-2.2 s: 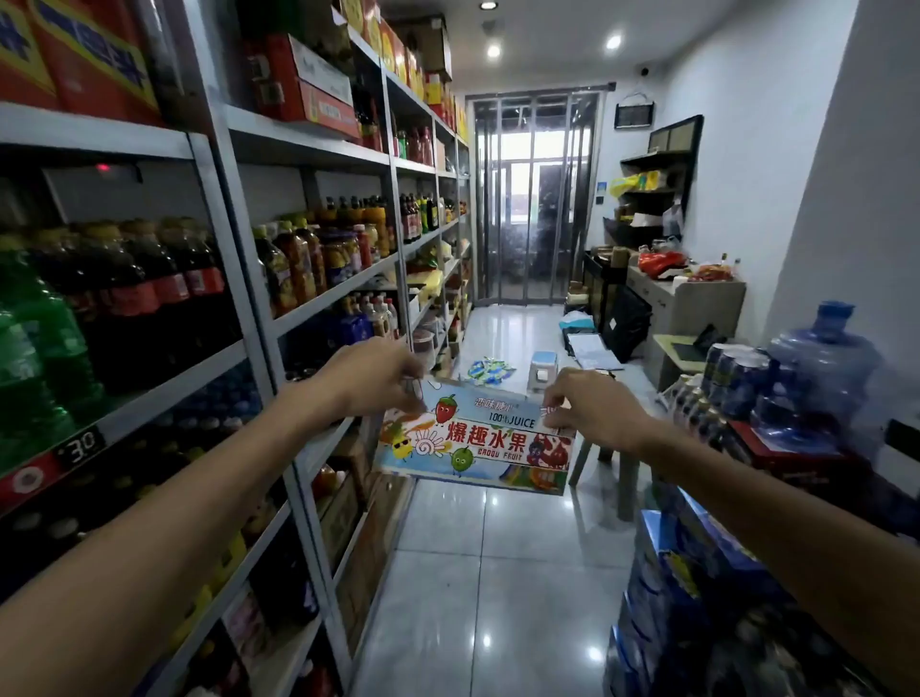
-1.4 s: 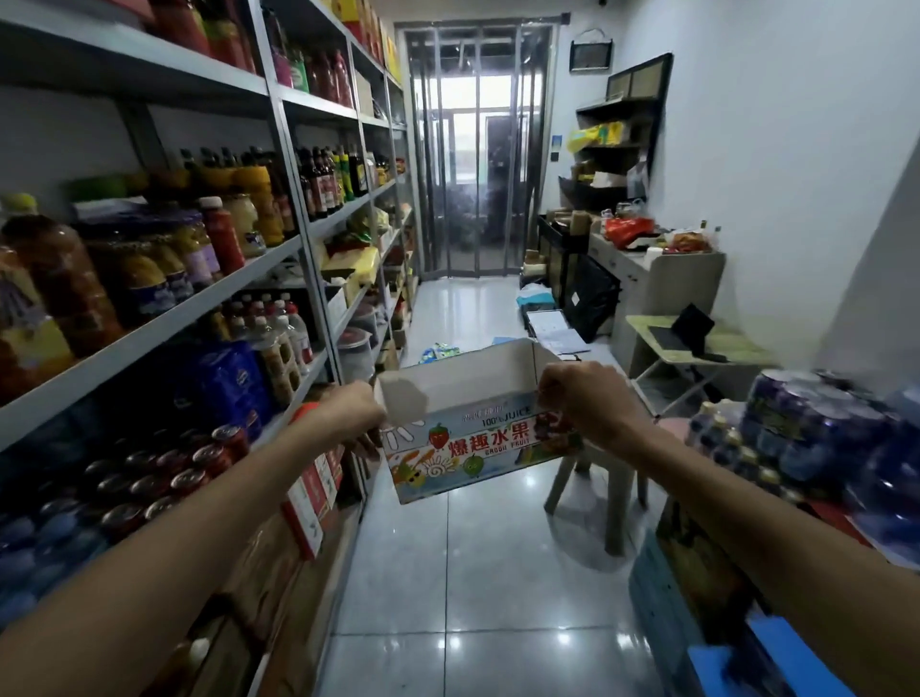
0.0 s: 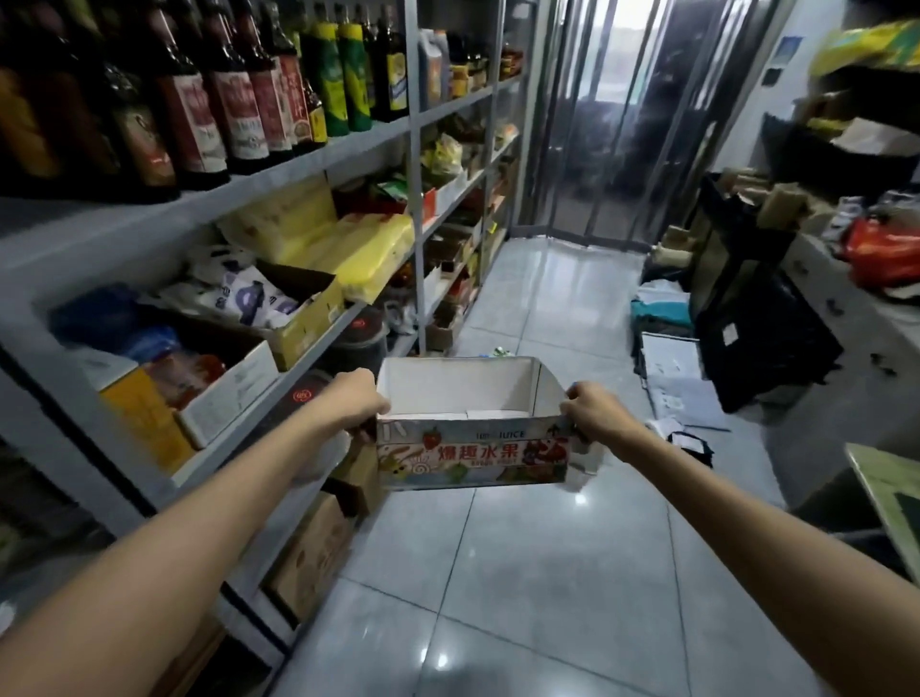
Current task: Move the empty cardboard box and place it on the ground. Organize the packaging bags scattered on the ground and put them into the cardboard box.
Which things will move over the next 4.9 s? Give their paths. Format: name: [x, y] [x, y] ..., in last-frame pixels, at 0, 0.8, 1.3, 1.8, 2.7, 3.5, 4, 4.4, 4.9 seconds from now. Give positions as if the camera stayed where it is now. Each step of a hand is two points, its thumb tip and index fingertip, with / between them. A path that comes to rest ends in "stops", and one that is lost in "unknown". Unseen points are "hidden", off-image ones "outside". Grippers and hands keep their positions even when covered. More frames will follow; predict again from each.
printed open cardboard box: [471, 423] [509, 248] [488, 238] [473, 233] [456, 359] [435, 432] stops
left hand: [379, 406]/[378, 411] [467, 252]/[466, 249] [456, 239]/[457, 238] [446, 239]/[448, 240] [461, 377]/[451, 380] [445, 448]/[434, 455] [468, 382]/[456, 383] [483, 357]/[478, 359] [476, 388]/[467, 390]
right hand: [568, 407]/[562, 413] [551, 233]/[549, 236] [518, 216]/[517, 220] [494, 209]/[493, 211] [472, 341]/[469, 339] [453, 410]/[452, 409] [465, 371]/[466, 375] [489, 354]/[490, 356] [484, 377]/[480, 378]

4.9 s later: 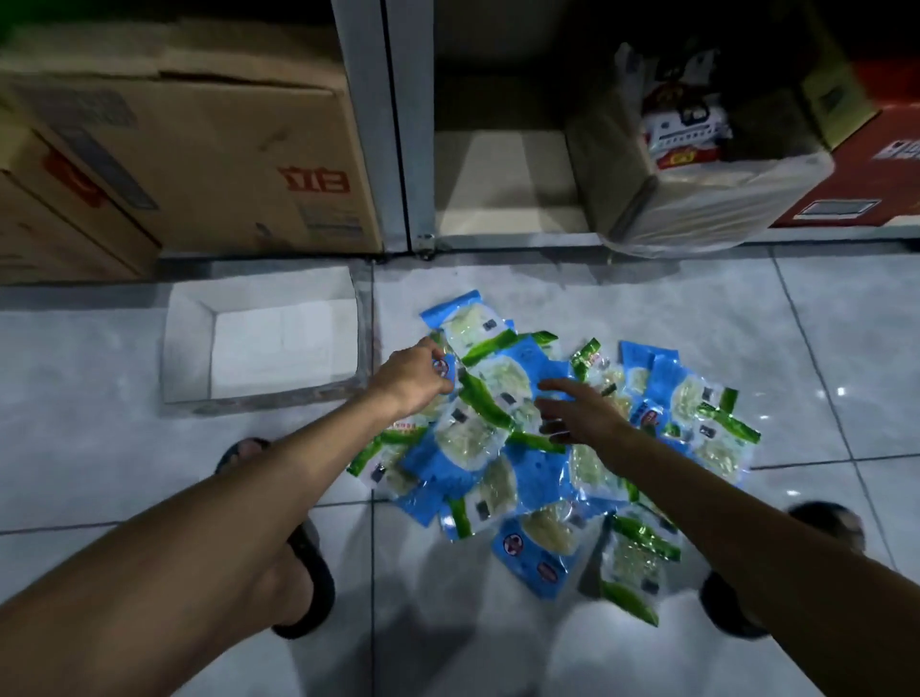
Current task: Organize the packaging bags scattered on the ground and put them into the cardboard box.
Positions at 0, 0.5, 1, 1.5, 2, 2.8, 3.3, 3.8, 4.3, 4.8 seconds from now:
bunch of blue-green snack packets: [431, 385] [419, 393] [442, 377] [429, 404] [430, 403] [435, 390] [446, 357] [261, 258] [214, 335] [250, 349]
blue-green snack packet: [515, 385] [518, 374] [549, 366] [536, 377] [520, 413] [521, 408] [554, 370] [397, 316] [306, 334] [321, 351]
left hand: [451, 389]/[441, 361] [481, 452]/[447, 404] [449, 373]/[447, 358] [387, 429]/[420, 401] [451, 416]/[406, 371] [444, 395]/[428, 354] [451, 354]/[453, 319] [234, 249]/[253, 221] [202, 332]/[202, 312] [230, 344]/[241, 322]
right hand: [534, 398]/[536, 386] [511, 386]/[521, 384] [572, 385]/[585, 362] [579, 386]/[564, 365] [563, 427]/[555, 415] [531, 417]/[542, 390] [572, 377]/[571, 353] [428, 290]/[389, 286] [306, 339]/[307, 325] [317, 358]/[297, 329]

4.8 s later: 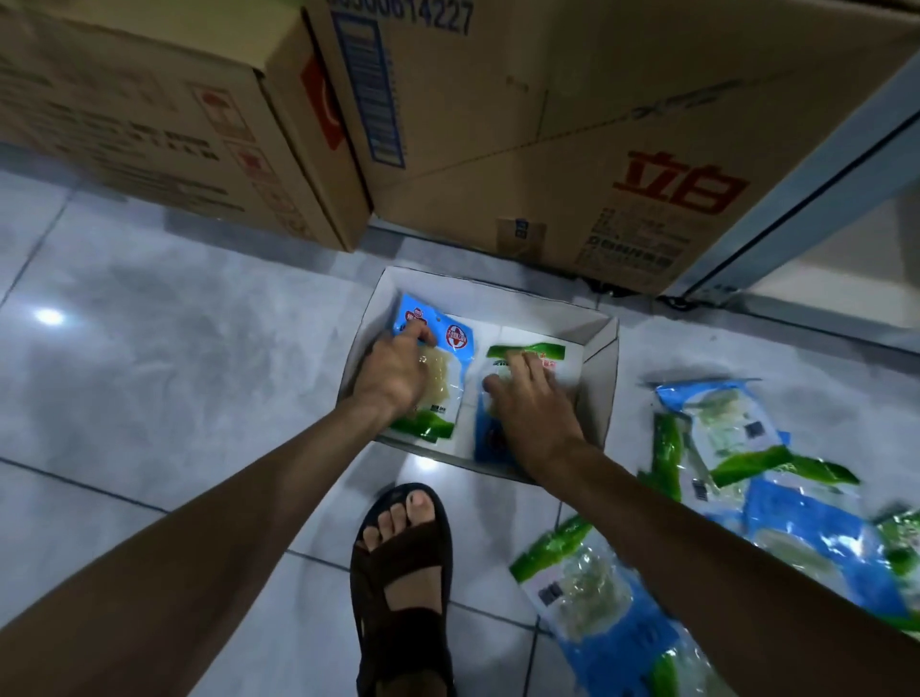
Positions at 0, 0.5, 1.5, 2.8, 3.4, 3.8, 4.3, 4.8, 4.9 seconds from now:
bunch of blue-green snack packets: [428, 369] [438, 379] [441, 377] [437, 388] stops
bunch of blue-green snack packets: hidden hidden hidden [710, 578] [763, 601] [661, 639] [634, 657] [636, 660] [647, 669]
blue-green snack packet: [812, 553] [812, 553] [812, 553] [804, 563] [906, 672] outside outside outside outside
left hand: [415, 362]/[433, 337] [444, 410]/[466, 334] [449, 384]/[468, 329] [685, 581]/[712, 533] [724, 583]/[754, 541] [631, 646]/[661, 587] [595, 635]/[664, 590] [629, 622]/[648, 591] [637, 624]/[653, 595]
right hand: [512, 413]/[497, 366] [514, 406]/[505, 343] [525, 424]/[524, 351] [816, 582]/[859, 542] [919, 677]/outside outside/[915, 659] outside/[850, 666] outside/[846, 651] outside/[847, 654]

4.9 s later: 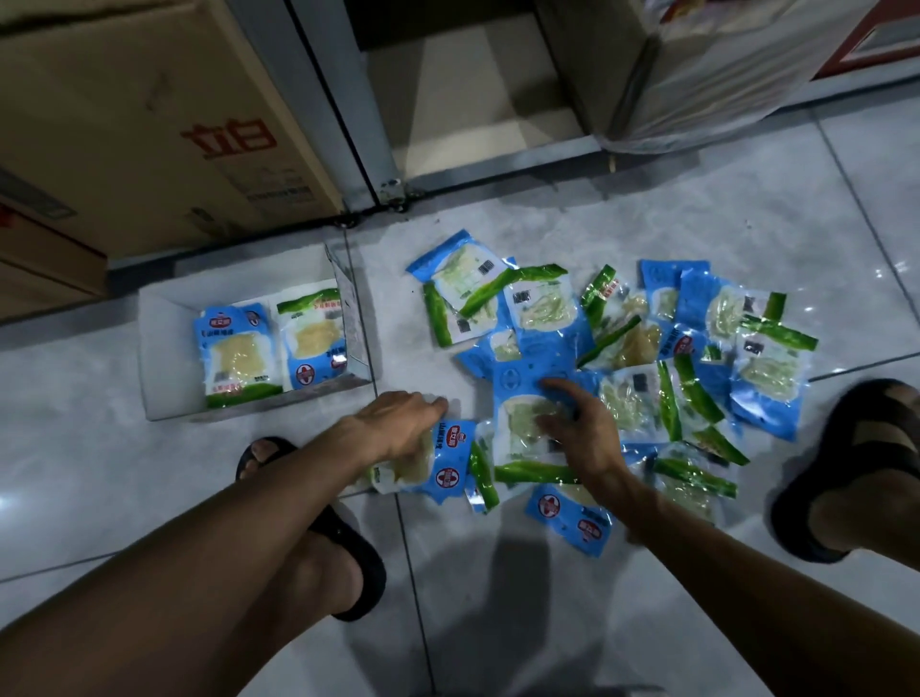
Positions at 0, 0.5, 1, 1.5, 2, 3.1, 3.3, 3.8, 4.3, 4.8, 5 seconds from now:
bunch of blue-green snack packets: [421, 456] [274, 345] [161, 321] [173, 321] [203, 337] [243, 356] [236, 353] [223, 356] stops
blue-green snack packet: [538, 423] [424, 284] [259, 307] [303, 341] [288, 327] [319, 326] [311, 327] [313, 340] stops
blue-green snack packet: [518, 452] [518, 452] [518, 452] [518, 452] [518, 452] [518, 452] [518, 452] [518, 452] [518, 452] [532, 441] [526, 446]
blue-green snack packet: [632, 402] [632, 402] [632, 402] [632, 402] [632, 402] [632, 402] [632, 402] [632, 402] [632, 402] [639, 425] [642, 428]
left hand: [424, 436]/[438, 415] [268, 326]/[261, 266] [145, 313]/[128, 293] [154, 316]/[135, 298] [184, 330]/[164, 312] [234, 367]/[224, 316] [226, 363]/[219, 307] [392, 304]/[399, 260] [514, 437]/[515, 369] [534, 459]/[512, 403] [529, 452]/[505, 407]
right hand: [546, 422]/[545, 381] [440, 278]/[424, 247] [252, 305]/[255, 300] [277, 350]/[280, 320] [206, 348]/[228, 289] [245, 390]/[239, 307] [249, 373]/[238, 305] [503, 301]/[484, 283] [619, 440]/[615, 366] [629, 399]/[637, 371] [655, 399]/[663, 398]

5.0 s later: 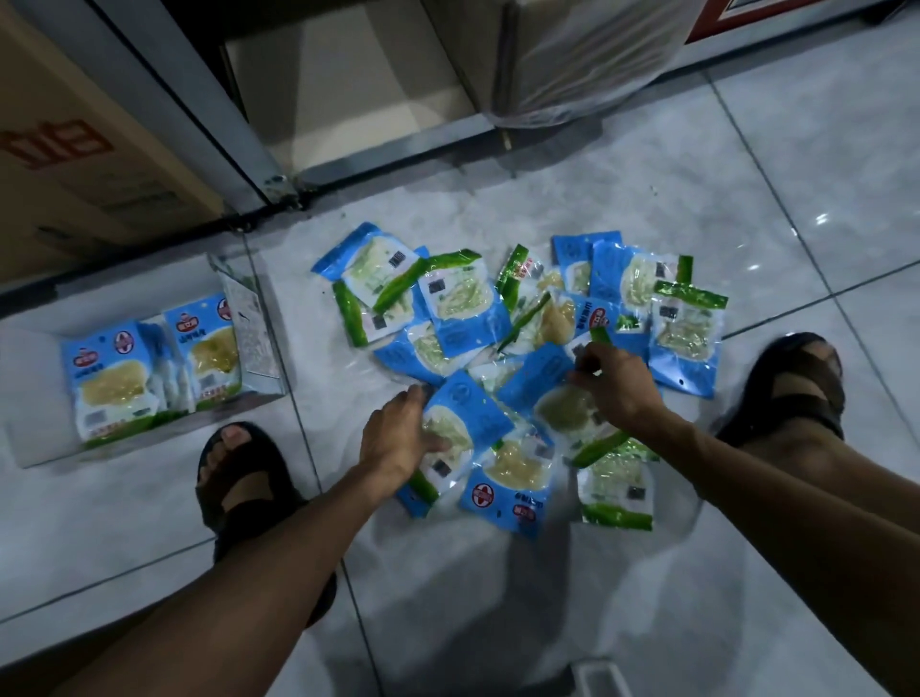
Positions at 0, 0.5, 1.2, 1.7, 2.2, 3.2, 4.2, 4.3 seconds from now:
blue-green snack packet: [453, 435] [406, 396] [346, 385] [326, 352] [101, 263] [119, 353] [68, 367] [81, 369]
blue-green snack packet: [563, 402] [539, 418] [518, 398] stops
pair of blue-green snack packets: hidden [441, 451] [415, 455] [418, 435] [276, 266] [144, 283] [176, 347] [189, 349]
left hand: [453, 441]/[426, 398] [402, 405]/[390, 369] [344, 389]/[345, 368] [308, 332]/[293, 303] [73, 216]/[106, 210] [43, 241]/[123, 271] [47, 356]/[36, 339] [61, 364]/[50, 342]
right hand: [570, 373]/[577, 371] [553, 379]/[551, 374] [447, 445]/[411, 397] [442, 426]/[432, 390] [271, 231]/[278, 229] [157, 219]/[175, 251] [193, 340]/[166, 301] [207, 340]/[186, 303]

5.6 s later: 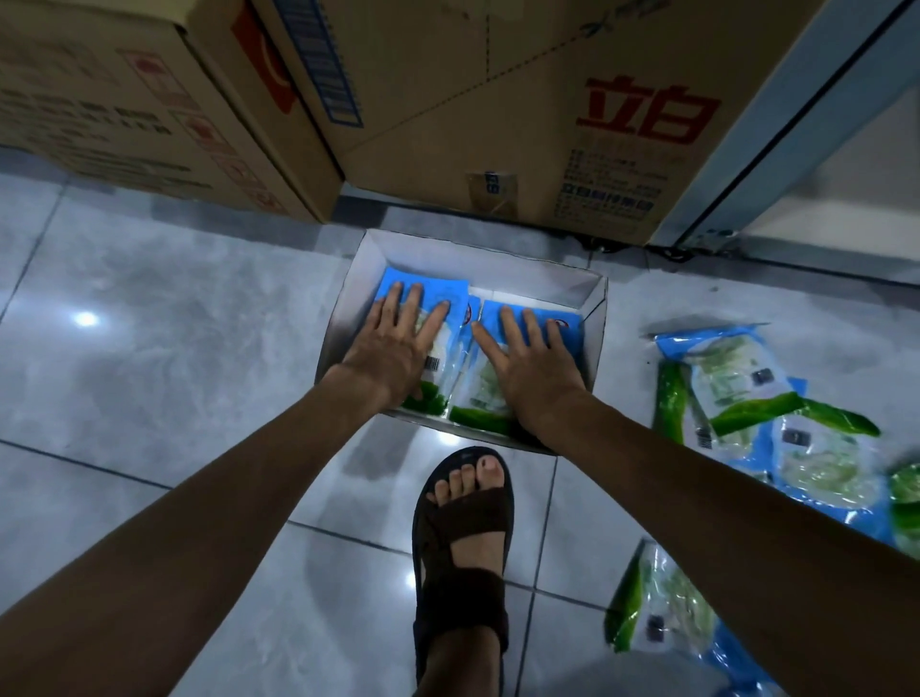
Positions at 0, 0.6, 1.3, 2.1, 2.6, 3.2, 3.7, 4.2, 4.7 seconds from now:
pair of blue-green snack packets: [515, 366] [504, 348] [504, 348] [504, 348] [504, 348] [504, 348] [504, 348] [504, 348] hidden
bunch of blue-green snack packets: [726, 379] [726, 379] [757, 351] [848, 344] [739, 410] [737, 414] [800, 345] [452, 268] [401, 310]
blue-green snack packet: [827, 471] [827, 471] [819, 467] [866, 455] [888, 514] [828, 516] [825, 468] [589, 326] [503, 355]
left hand: [428, 381]/[439, 292] [657, 344]/[676, 285] [715, 383]/[798, 374] [894, 345]/[814, 332] [680, 400]/[714, 401] [774, 440]/[762, 363] [826, 330]/[882, 231] [455, 234]/[466, 189] [394, 285]/[391, 229]
right hand: [503, 382]/[476, 311] [736, 373]/[714, 343] [784, 469]/[885, 420] [892, 440]/[913, 456] outside [865, 506]/[860, 506] [857, 457]/outside [588, 340]/[600, 302] [512, 380]/[517, 306]

